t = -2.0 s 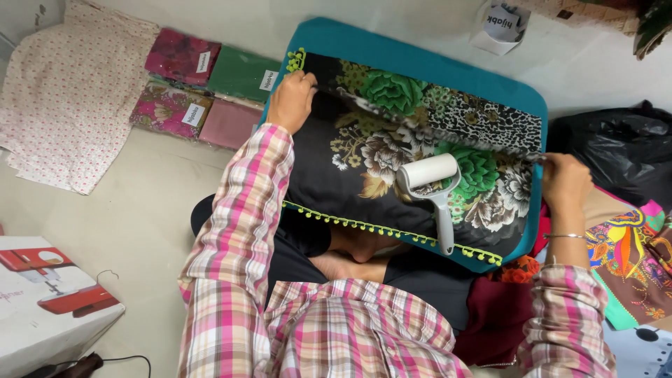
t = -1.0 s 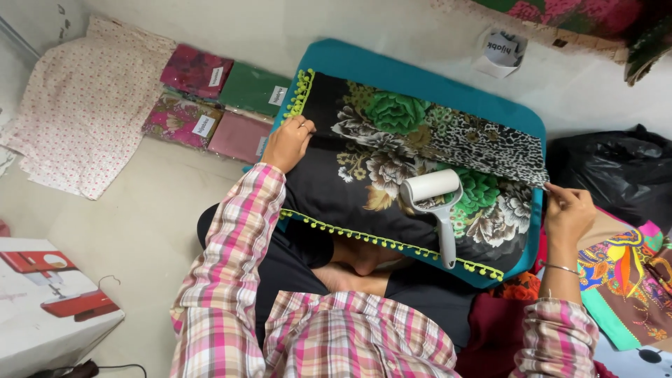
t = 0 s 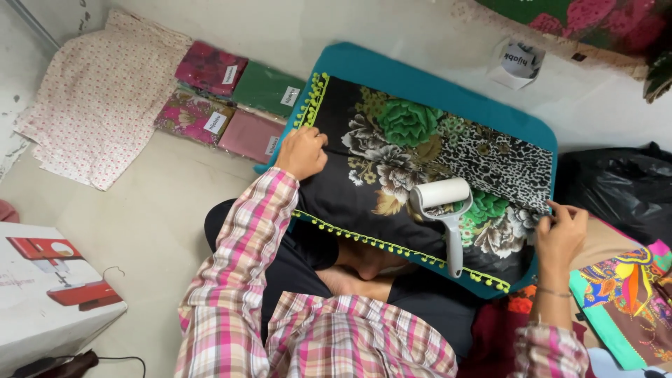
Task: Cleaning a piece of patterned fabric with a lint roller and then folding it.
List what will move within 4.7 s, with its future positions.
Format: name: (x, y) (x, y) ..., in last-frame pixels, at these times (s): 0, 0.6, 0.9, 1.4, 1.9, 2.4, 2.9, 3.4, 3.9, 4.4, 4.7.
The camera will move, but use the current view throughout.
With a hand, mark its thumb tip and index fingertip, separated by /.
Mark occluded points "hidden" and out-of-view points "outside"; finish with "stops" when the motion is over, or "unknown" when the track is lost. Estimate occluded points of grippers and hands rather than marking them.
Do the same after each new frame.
white lint roller with gray handle: (444, 205) (458, 201) (374, 127) (380, 127) (491, 160) (521, 209) (427, 149) (356, 91) (400, 104) (431, 159) (438, 136)
left hand: (318, 146)/(324, 143) (346, 107)/(350, 84) (343, 94)/(340, 70) (354, 99)/(356, 78) (363, 119)/(357, 92) (352, 113)/(349, 90) (328, 93)/(320, 94) (343, 95)/(332, 86) (352, 108)/(347, 93) (338, 103)/(334, 85) (335, 93)/(319, 84)
right hand: (547, 217)/(545, 200) (467, 228)/(471, 196) (382, 152)/(380, 121) (381, 147)/(382, 123) (487, 182)/(496, 161) (506, 226)/(524, 209) (435, 173)/(437, 149) (362, 111)/(358, 88) (401, 127)/(404, 105) (439, 183)/(439, 161) (439, 161)/(441, 139)

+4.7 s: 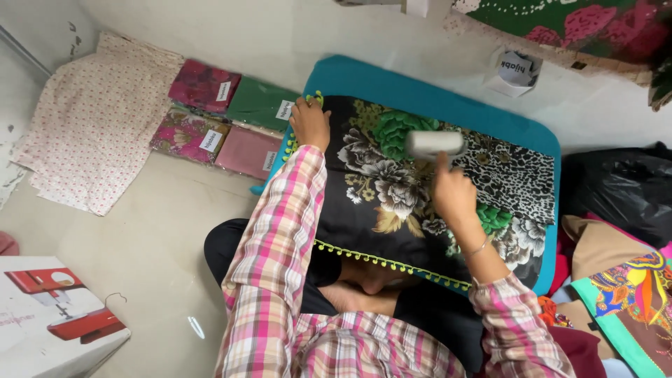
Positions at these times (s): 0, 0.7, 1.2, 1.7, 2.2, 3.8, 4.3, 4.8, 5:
white lint roller with gray handle: (437, 150) (350, 107) (423, 139) (437, 151) (524, 160) (554, 207) (598, 198) (649, 188) outside
left hand: (330, 111)/(313, 103) (323, 91)/(317, 104) (321, 95)/(312, 91) (404, 154)/(395, 135) (351, 148)/(347, 126) (381, 175)/(389, 163) (383, 171)/(385, 171) (389, 171)/(396, 168) (373, 180)/(377, 165)
right hand: (438, 179)/(439, 157) (360, 135)/(355, 112) (431, 161)/(430, 142) (438, 179)/(443, 159) (520, 181)/(531, 164) (556, 231)/(573, 218) unknown

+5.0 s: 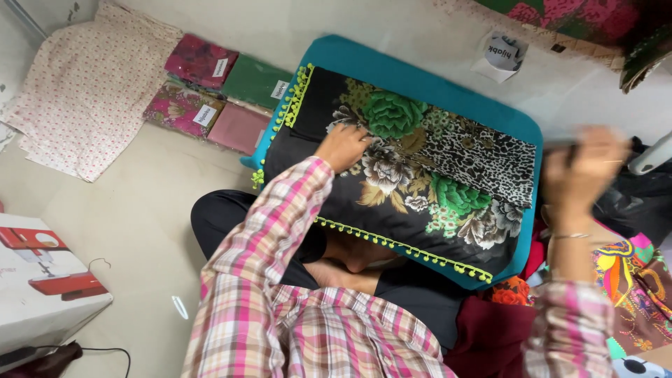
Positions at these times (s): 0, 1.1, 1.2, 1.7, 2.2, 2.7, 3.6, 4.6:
left hand: (362, 154)/(366, 140) (304, 219)/(305, 195) (310, 196)/(309, 183) (305, 119)/(314, 115) (287, 108)/(304, 100) (291, 113)/(297, 111) (353, 111)/(348, 90) (296, 107)/(317, 128)
right hand: (565, 149)/(576, 138) (478, 264)/(494, 245) (486, 256)/(503, 239) (507, 197)/(503, 177) (540, 209)/(535, 189) (548, 206)/(534, 190) (474, 142)/(494, 126) (370, 132)/(368, 124)

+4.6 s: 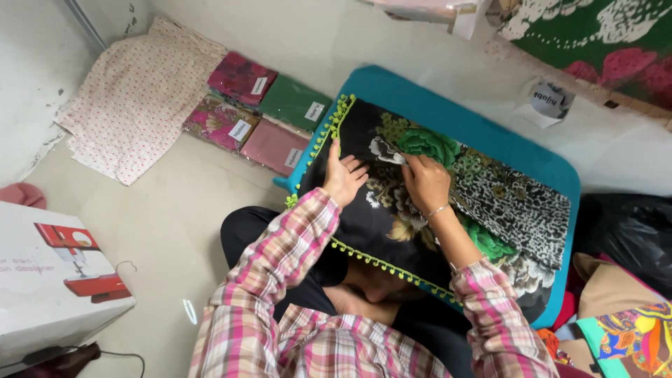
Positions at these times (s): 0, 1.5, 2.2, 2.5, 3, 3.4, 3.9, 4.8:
black floral fabric with pom-pom trim: (433, 210) (432, 197) (432, 196) (429, 204) (429, 204) (429, 204) (425, 209) (449, 194)
left hand: (336, 137)/(350, 156) (347, 120)/(356, 107) (341, 140)/(343, 115) (382, 134)/(376, 113) (379, 144)/(371, 118) (349, 247)/(369, 209) (318, 216)/(336, 214) (338, 151)/(354, 136)
right hand: (404, 166)/(403, 157) (365, 144)/(369, 122) (355, 126)/(361, 108) (371, 139)/(375, 116) (517, 192)/(535, 181) (509, 288)/(525, 264) (519, 328)/(513, 305) (580, 237)/(583, 235)

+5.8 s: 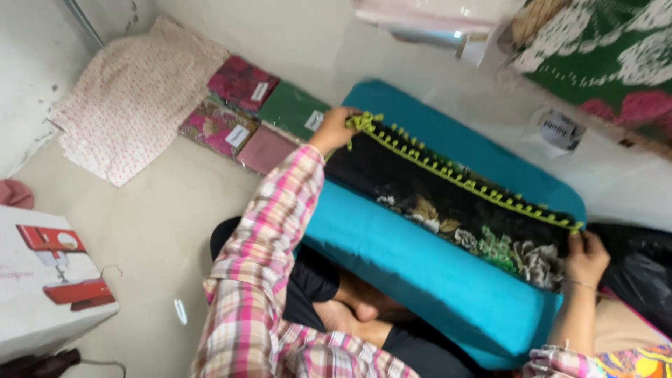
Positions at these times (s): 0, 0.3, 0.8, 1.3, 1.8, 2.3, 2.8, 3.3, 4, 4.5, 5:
black floral fabric with pom-pom trim: (452, 202) (439, 214) (430, 241) (436, 234) (431, 234) (433, 239) (436, 229) stops
left hand: (358, 131)/(363, 114) (308, 199)/(329, 196) (329, 185)/(353, 174) (346, 107)/(364, 103) (333, 159)/(334, 148) (356, 128)/(338, 105) (354, 113)/(362, 99) (355, 115)/(361, 106) (337, 155)/(345, 114) (387, 157)/(394, 136) (385, 169)/(384, 143)
right hand: (575, 232)/(578, 229) (584, 316)/(579, 308) (535, 296)/(537, 274) (620, 232)/(616, 219) (577, 287)/(568, 273) (564, 235)/(578, 229) (565, 217)/(572, 211) (568, 219)/(575, 210) (561, 251)/(580, 243) (473, 191)/(486, 177) (521, 220)/(544, 213)

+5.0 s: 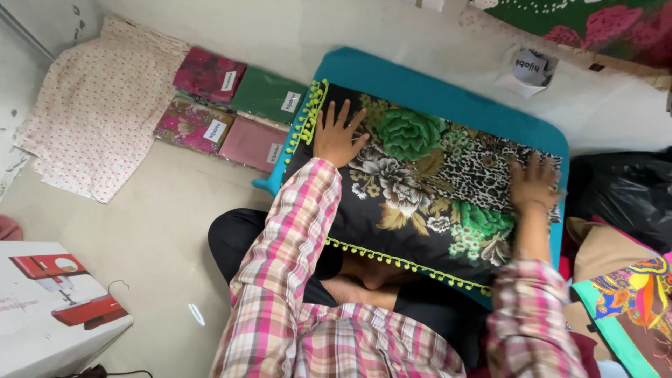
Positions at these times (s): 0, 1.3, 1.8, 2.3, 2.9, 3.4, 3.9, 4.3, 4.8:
black floral fabric with pom-pom trim: (422, 187) (426, 194) (422, 200) (424, 194) (443, 167) (433, 158) (435, 156) (459, 163) (421, 199)
left hand: (368, 137)/(363, 112) (340, 254)/(352, 225) (351, 226)/(355, 236) (288, 206)/(307, 199) (326, 108)/(332, 96) (323, 97)/(325, 80) (337, 109)/(324, 92) (313, 114)/(304, 79) (312, 133)/(293, 123)
right hand: (509, 164)/(530, 154) (534, 287)/(527, 269) (539, 271)/(546, 262) (543, 275)/(546, 263) (582, 197)/(587, 201) (540, 161)/(549, 158) (533, 158)/(546, 160) (613, 174)/(622, 177) (541, 206)/(541, 215)

